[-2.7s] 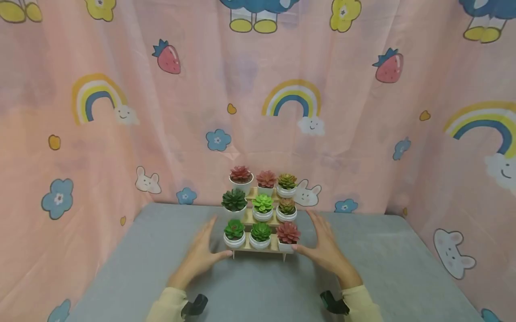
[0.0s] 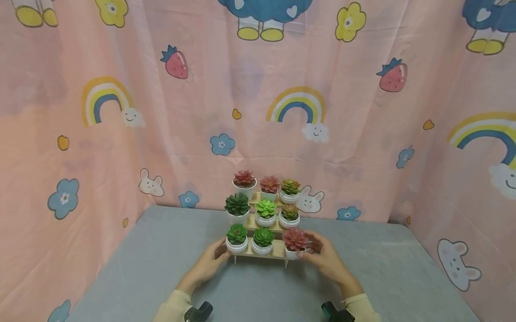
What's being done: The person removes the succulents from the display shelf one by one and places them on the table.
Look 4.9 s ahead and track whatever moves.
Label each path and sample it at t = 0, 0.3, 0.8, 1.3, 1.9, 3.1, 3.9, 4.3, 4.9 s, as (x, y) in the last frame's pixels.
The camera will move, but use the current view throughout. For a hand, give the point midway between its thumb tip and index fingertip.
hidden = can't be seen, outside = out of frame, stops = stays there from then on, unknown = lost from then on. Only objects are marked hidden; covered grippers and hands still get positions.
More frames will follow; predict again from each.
red succulent in square white pot: (296, 243) (303, 242) (315, 234) (319, 234) (322, 236) (323, 244) stops
right hand: (305, 240) (313, 238) (325, 232) (330, 232) (332, 235) (334, 244) (336, 236) (333, 228) (306, 235)

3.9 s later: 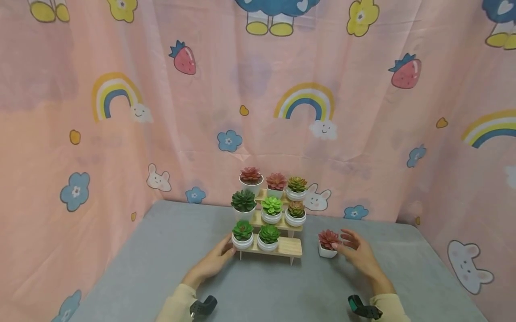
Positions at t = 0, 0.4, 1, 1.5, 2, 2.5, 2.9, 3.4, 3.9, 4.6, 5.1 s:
green succulent in round white pot: (268, 238) (268, 238) (268, 238) (268, 238) (268, 238) (268, 237) (268, 237) (272, 238) (290, 240) (320, 236) (343, 231)
right hand: (343, 235) (340, 227) (312, 233) (291, 241) (284, 239) (279, 236) (277, 235) (277, 236) (294, 239) (324, 233) (346, 230)

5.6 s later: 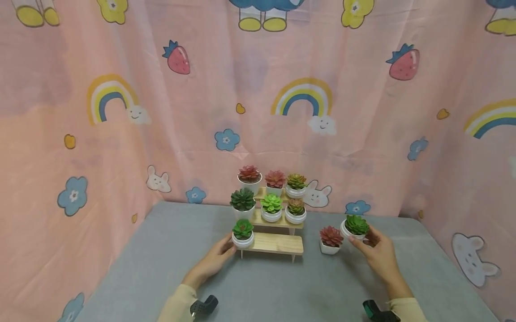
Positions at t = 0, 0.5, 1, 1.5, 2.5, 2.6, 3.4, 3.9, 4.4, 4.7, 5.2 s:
green succulent in round white pot: (355, 229) (359, 233) (361, 240) (359, 244) stops
right hand: (359, 226) (363, 230) (366, 239) (368, 242) (362, 243) (363, 243) (364, 243) (368, 234) (370, 224) (360, 223) (337, 228)

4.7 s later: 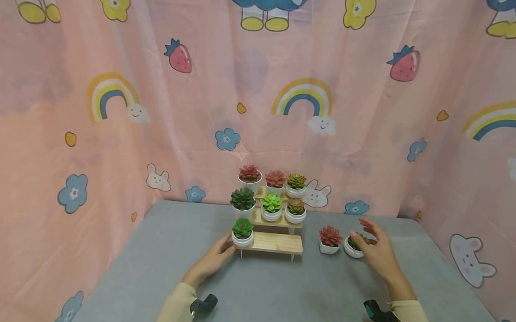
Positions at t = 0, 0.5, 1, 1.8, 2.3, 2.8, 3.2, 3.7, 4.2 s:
right hand: (359, 223) (337, 228) (316, 238) (281, 239) (265, 235) (253, 231) stops

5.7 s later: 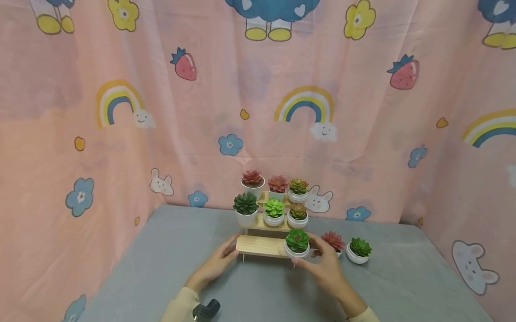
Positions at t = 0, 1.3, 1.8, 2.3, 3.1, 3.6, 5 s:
green red-centered succulent in round white pot: (297, 243) (364, 228) (382, 234) (386, 238) (387, 244) (388, 247) (388, 255)
right hand: (302, 243) (369, 226) (387, 234) (391, 238) (393, 243) (393, 247) (397, 253)

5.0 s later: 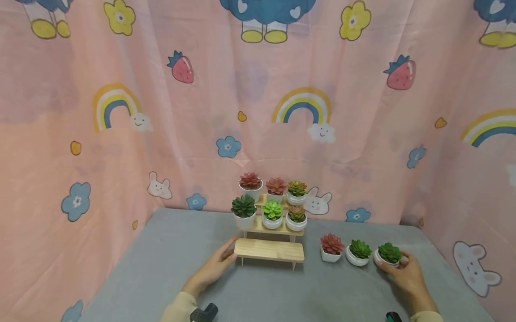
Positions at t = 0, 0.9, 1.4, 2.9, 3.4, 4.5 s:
right hand: (397, 254) (399, 235) (382, 231) (342, 235) (332, 232) (308, 220)

